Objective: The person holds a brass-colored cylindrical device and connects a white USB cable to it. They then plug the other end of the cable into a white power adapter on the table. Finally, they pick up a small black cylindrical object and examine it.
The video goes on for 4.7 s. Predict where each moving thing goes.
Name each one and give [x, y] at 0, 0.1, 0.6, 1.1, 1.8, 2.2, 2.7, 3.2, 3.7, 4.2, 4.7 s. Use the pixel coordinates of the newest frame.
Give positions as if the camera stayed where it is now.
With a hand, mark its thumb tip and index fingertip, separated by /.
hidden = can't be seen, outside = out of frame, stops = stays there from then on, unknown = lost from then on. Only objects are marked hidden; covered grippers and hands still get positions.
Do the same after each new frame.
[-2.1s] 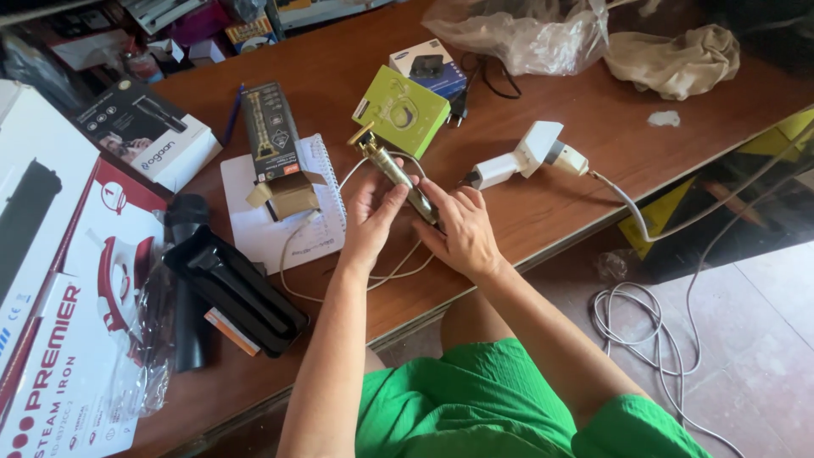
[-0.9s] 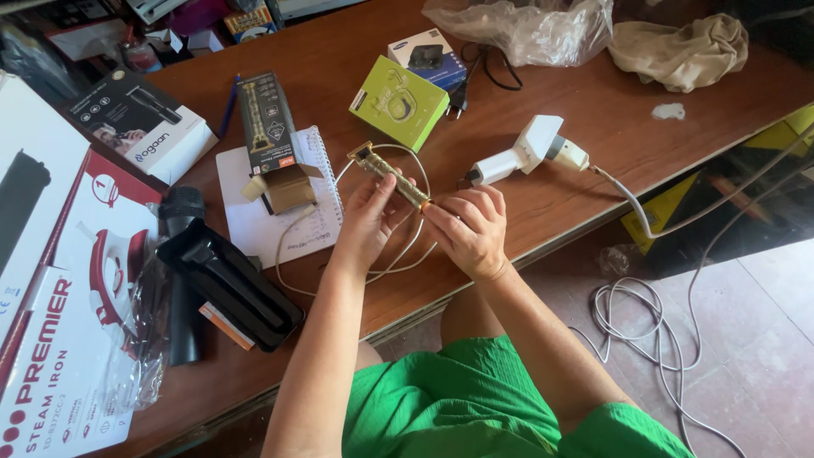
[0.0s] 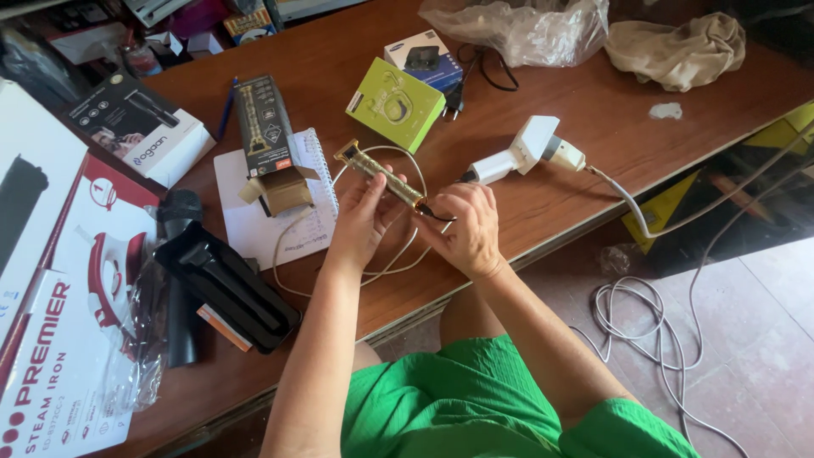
brass hair trimmer: [385, 179] [375, 174] [367, 171] [349, 174] [368, 173] [389, 181] [401, 190] [431, 203] [443, 206] stops
short black USB cable: [441, 218] [440, 225] [443, 205] [443, 205] [443, 205] [443, 205] [443, 205] [443, 205] [469, 176] stops
white power adapter: [520, 151] [520, 151] [520, 151] [520, 151] [520, 151] [520, 151] [534, 147] [540, 147] [541, 150] [530, 141] [532, 138]
left hand: [382, 176]/[389, 168] [374, 172]/[377, 159] [378, 172]/[360, 145] [358, 166]/[343, 153] [375, 173]/[371, 156] [400, 189]/[372, 172] [398, 193]/[367, 170] [412, 187]/[397, 170] [483, 179]/[466, 179] [487, 181]/[473, 195] [485, 181]/[475, 193]
right hand: [416, 216]/[438, 196] [415, 220]/[448, 187] [473, 190]/[465, 162] [476, 185]/[470, 162] [486, 186]/[481, 160] [500, 172]/[495, 150] [482, 186]/[479, 158] [483, 188]/[481, 161] [481, 201]/[482, 157] [474, 206]/[479, 172] [474, 204]/[479, 171]

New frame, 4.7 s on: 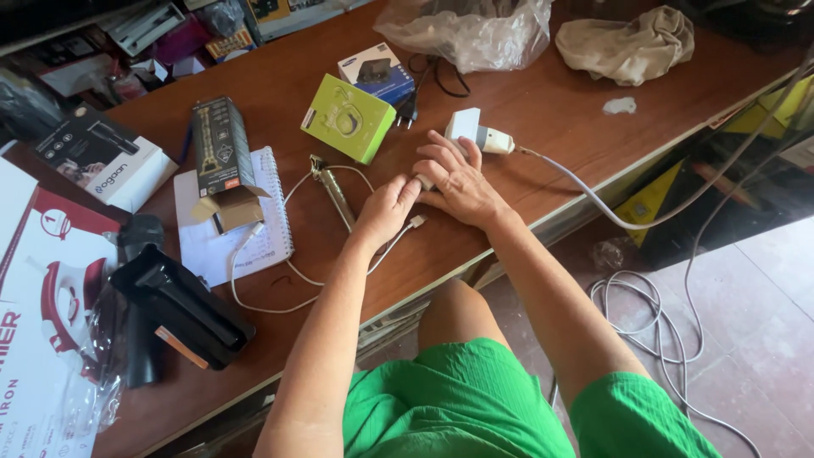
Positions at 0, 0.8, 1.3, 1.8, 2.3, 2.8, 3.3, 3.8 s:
brass hair trimmer: [336, 195] [336, 195] [278, 200] [262, 203] [256, 178] [214, 183] [225, 173] [309, 193]
short black USB cable: [415, 182] [356, 232] [360, 240] [360, 240] [360, 240] [332, 226] [310, 264] [338, 112]
black plastic tray: [182, 307] [179, 302] [184, 329] [171, 274] stops
left hand: [419, 180]/[415, 192] [327, 183]/[316, 185] [326, 204]/[291, 178] [317, 208]/[288, 181] [291, 176]/[289, 173] [266, 174]/[260, 170] [264, 167]/[276, 180] [331, 206]/[313, 194]
right hand: [412, 203]/[417, 171] [413, 184]/[423, 140] [411, 187]/[425, 136] [408, 186]/[421, 131] [375, 196]/[374, 169] [290, 236]/[303, 229] [288, 276]/[291, 271] [330, 84]/[314, 90]

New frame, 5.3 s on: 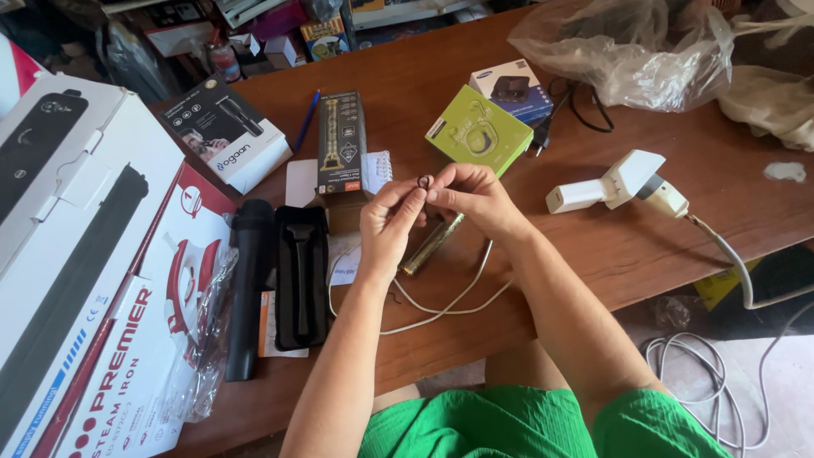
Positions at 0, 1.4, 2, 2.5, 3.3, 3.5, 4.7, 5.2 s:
short black USB cable: [426, 183] [440, 180] [422, 177] [415, 188] [415, 179] [423, 186] [414, 187] [393, 180]
left hand: [425, 189]/[427, 182] [447, 202]/[442, 192] [417, 186]/[412, 178] [412, 189]/[410, 181] [413, 187]/[414, 177] [419, 190]/[429, 186] [413, 192]/[421, 193] [386, 183]/[403, 189]
right hand: [422, 198]/[426, 194] [448, 165]/[444, 159] [434, 168]/[436, 156] [414, 191]/[418, 179] [419, 188]/[421, 175] [420, 191]/[424, 166] [418, 195]/[417, 181] [418, 208]/[420, 179]

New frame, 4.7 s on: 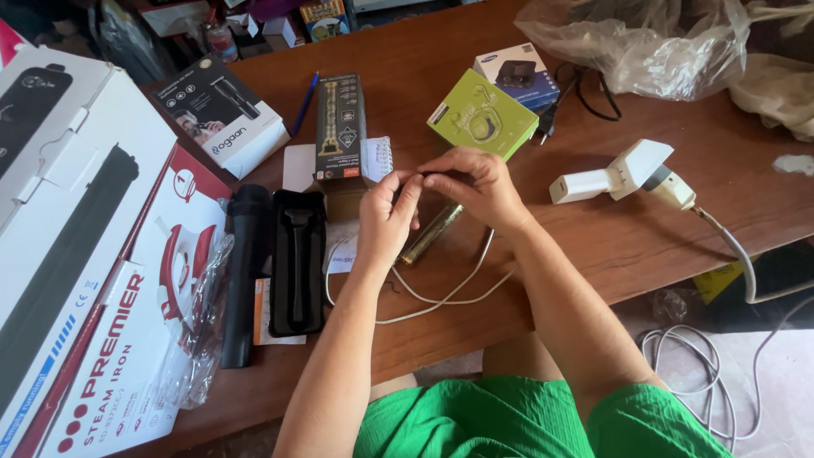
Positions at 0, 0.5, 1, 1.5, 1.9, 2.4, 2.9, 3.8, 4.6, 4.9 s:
short black USB cable: [417, 176] [394, 169] [245, 160] [385, 154] [428, 177] [425, 176] [415, 173] [423, 175] [413, 184] [417, 189]
thin black twist tie: [392, 285] [392, 285] [437, 214] [487, 136] hidden hidden hidden hidden hidden hidden
left hand: [417, 180]/[425, 182] [390, 171]/[407, 177] [235, 177]/[263, 172] [378, 168]/[391, 167] [421, 181]/[419, 179] [414, 179]/[418, 165] [407, 172]/[415, 178] [422, 181]/[425, 163] [401, 170]/[420, 184] [409, 178]/[417, 187]
right hand: [422, 183]/[422, 169] [422, 198]/[424, 167] [388, 318]/[394, 297] [435, 171]/[441, 163] [439, 176]/[434, 167] [425, 192]/[430, 188] [421, 190]/[423, 181] [432, 179]/[436, 175] [427, 179]/[430, 174] [429, 178]/[431, 170]

